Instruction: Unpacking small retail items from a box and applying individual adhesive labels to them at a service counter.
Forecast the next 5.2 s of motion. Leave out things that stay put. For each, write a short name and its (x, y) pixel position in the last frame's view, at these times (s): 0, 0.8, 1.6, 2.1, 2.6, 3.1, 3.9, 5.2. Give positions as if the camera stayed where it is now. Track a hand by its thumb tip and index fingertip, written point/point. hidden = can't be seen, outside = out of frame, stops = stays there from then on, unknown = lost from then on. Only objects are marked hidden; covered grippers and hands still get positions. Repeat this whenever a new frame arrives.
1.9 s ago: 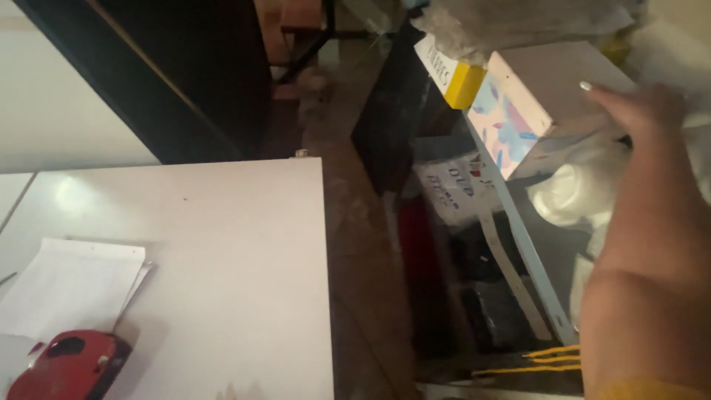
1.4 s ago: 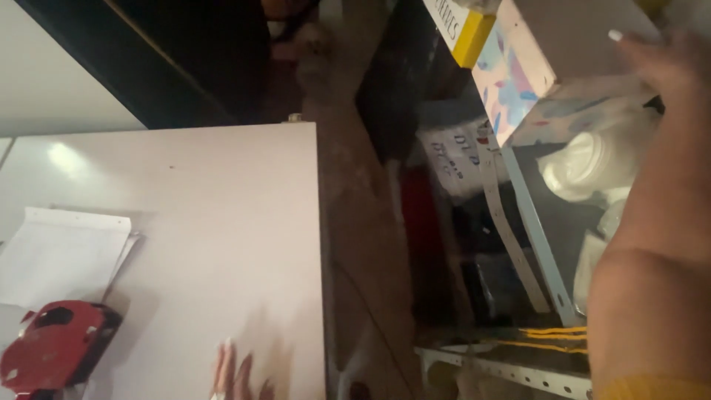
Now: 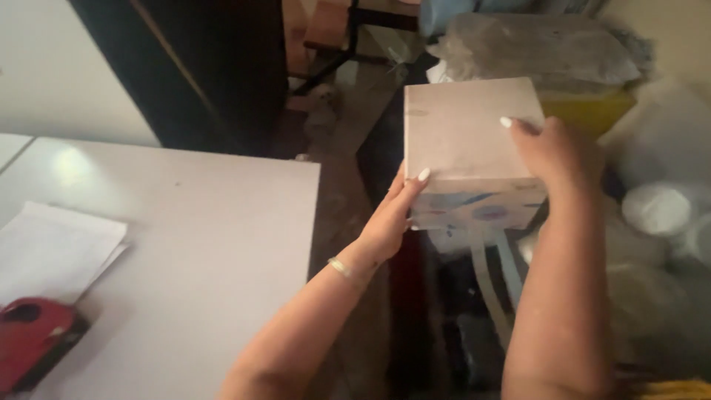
pink patterned box: (475, 194) outside outside outside outside outside outside outside
pale pink box lid: (472, 130) outside (325, 278) (218, 275) (223, 269) stops
left hand: (422, 173)/(419, 151) outside outside outside outside outside outside outside
right hand: (510, 121)/(536, 145) outside (350, 334)/(350, 311) (242, 317)/(270, 289) outside outside outside outside/(230, 384)

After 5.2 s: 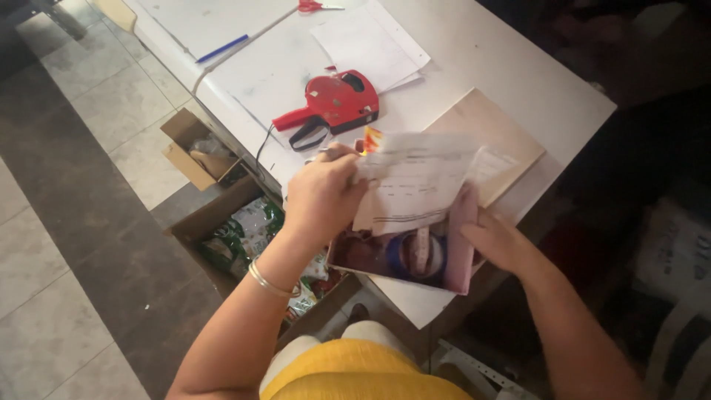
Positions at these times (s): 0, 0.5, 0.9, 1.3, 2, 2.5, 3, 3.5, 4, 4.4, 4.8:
pink patterned box: (405, 236) (348, 273) (143, 324) outside outside outside outside outside outside outside outside
red and yellow carton: (370, 141) (220, 234) outside outside outside outside outside outside outside hidden hidden
printed paper invoices: (420, 181) (306, 260) outside outside outside outside outside outside outside outside outside
left hand: (371, 186)/(359, 176) (280, 251)/(271, 245) (24, 347)/(18, 346) outside outside outside outside outside outside outside outside
right hand: (465, 231)/(468, 225) (411, 252)/(415, 266) (204, 314)/(218, 314) outside outside outside outside outside outside outside outside

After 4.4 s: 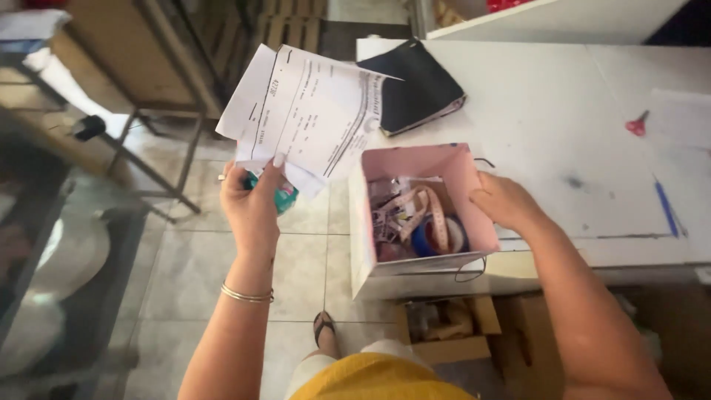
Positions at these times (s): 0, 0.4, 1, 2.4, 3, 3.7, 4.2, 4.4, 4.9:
pink patterned box: (424, 208) (449, 203) stops
teal and white plastic bag: (278, 193) (320, 142) (338, 122) (375, 109) (472, 140) (443, 150) stops
printed paper invoices: (309, 117) (357, 66) (385, 37) (491, 30) (558, 137) stops
blank white folded paper: (244, 94) (319, 39) (349, 10) outside (566, 72) stops
bunch of small black-and-white labels: (389, 220) (389, 220) hidden (559, 134) (579, 125) (442, 122) (421, 124) stops
left hand: (280, 166)/(272, 172) (328, 124)/(319, 130) (351, 107)/(341, 103) (389, 103)/(380, 91) (457, 173)/(468, 117) (433, 139)/(427, 124) (422, 134)/(414, 130) (427, 131)/(421, 126) (429, 130)/(420, 126)
right hand: (473, 189)/(475, 184) (481, 156)/(485, 139) (421, 201)/(426, 207) (553, 152)/(550, 139) (558, 142)/(571, 126) (453, 103)/(434, 97) (437, 140)/(441, 124) (451, 116)/(448, 115) (447, 137)/(443, 123)

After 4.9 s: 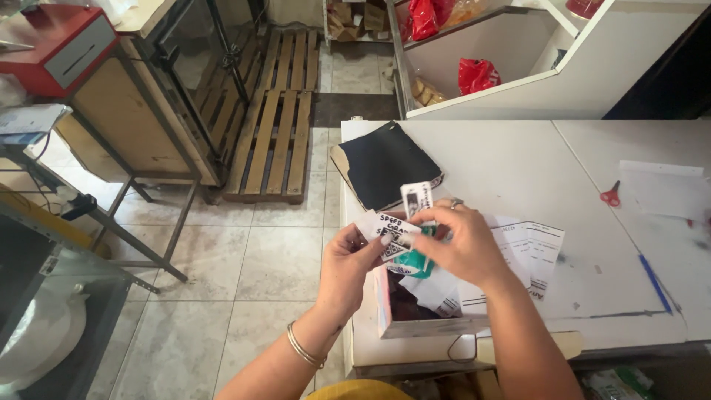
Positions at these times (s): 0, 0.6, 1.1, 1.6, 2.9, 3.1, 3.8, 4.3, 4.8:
teal and white plastic bag: (413, 258) (413, 258) (413, 258) (413, 258) (413, 258) (413, 258) (420, 229) (389, 190) (361, 174)
printed paper invoices: (520, 262) (520, 262) (520, 262) (520, 262) (520, 262) (520, 262) (501, 259) (561, 253) (560, 248)
bunch of small black-and-white labels: (387, 233) (386, 230) (380, 225) (374, 226) (372, 219) (380, 225) (369, 232) (362, 238) (342, 235)
left hand: (399, 233)/(391, 227) (395, 231)/(387, 223) (386, 226)/(384, 221) (376, 233)/(376, 220) (382, 222)/(384, 224) (382, 221)/(391, 219) (387, 262)/(416, 262) (364, 238)/(371, 236) (341, 232)/(344, 230)
right hand: (418, 236)/(414, 222) (447, 199)/(444, 193) (425, 230)/(429, 212) (405, 228)/(399, 211) (395, 232)/(387, 209) (418, 239)/(423, 172) (515, 259)/(522, 252) (574, 263)/(624, 274) (418, 272)/(403, 278)

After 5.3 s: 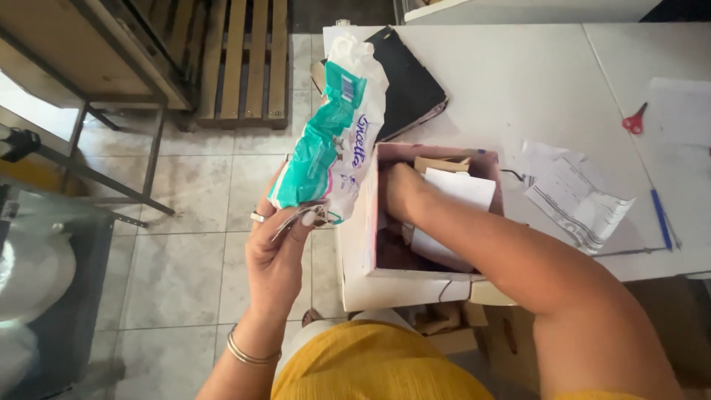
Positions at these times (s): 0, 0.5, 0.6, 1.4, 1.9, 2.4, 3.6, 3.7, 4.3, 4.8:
pink patterned box: (435, 214) (435, 214) (435, 214) (435, 214) (435, 214) (439, 208) (451, 156) stops
teal and white plastic bag: (337, 133) (318, 176) (320, 187) (305, 201) (337, 239) (426, 284) (416, 249) (438, 258) (455, 130) (455, 130)
bunch of small black-and-white labels: (306, 216) (287, 253) (281, 271) (278, 281) (282, 306) (377, 299) (382, 257) (392, 269) (389, 174) (366, 273)
bunch of small white printed labels: hidden hidden hidden hidden hidden (439, 112) (503, 232) (509, 254) (502, 244) (412, 246)
left hand: (312, 212)/(321, 213) (295, 254)/(306, 254) (294, 272)/(296, 268) (282, 281)/(289, 278) (296, 308)/(300, 293) (380, 295)/(395, 290) (393, 264)/(389, 252) (401, 267)/(402, 254) (394, 177)/(404, 163) (371, 270)/(371, 263)
right hand: (377, 189)/(377, 197) (417, 157)/(412, 169) (426, 155)/(419, 165) (377, 180)/(402, 180) (408, 166)/(411, 173) (436, 120)/(449, 122) (480, 248)/(478, 239) (493, 268)/(490, 258) (464, 255)/(460, 248) (419, 245)/(433, 223)

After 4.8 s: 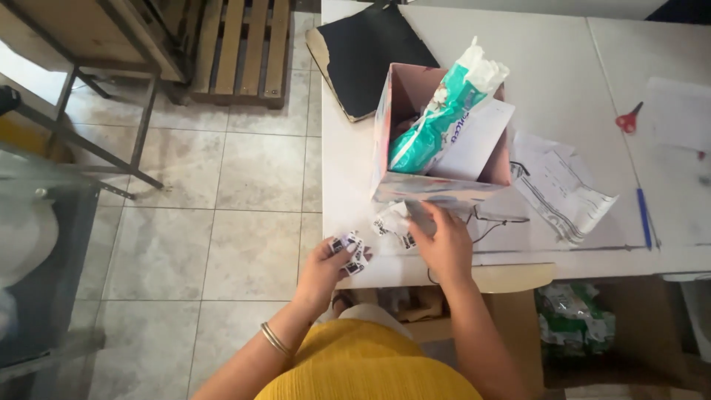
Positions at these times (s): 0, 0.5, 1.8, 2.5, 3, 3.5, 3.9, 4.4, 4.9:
bunch of small black-and-white labels: (351, 251) (379, 254) (374, 244) (375, 244) (362, 245) (353, 264) (378, 260) (377, 256) (370, 259)
bunch of small white printed labels: (394, 222) (408, 227) (419, 233) (419, 233) (419, 233) (419, 233) (443, 239) (466, 232) (410, 270)
left hand: (356, 248)/(357, 241) (379, 254)/(382, 246) (380, 235)/(383, 238) (383, 233)/(384, 233) (368, 233)/(370, 235) (360, 263)/(360, 260) (383, 255)/(383, 250) (381, 255)/(380, 248) (385, 249)/(383, 245)
right hand: (407, 227)/(422, 206) (417, 225)/(428, 220) (421, 238)/(413, 247) (404, 226)/(398, 239) (406, 232)/(403, 244) (448, 242)/(443, 235) (421, 245)/(436, 215) (456, 237)/(459, 215) (412, 269)/(399, 266)

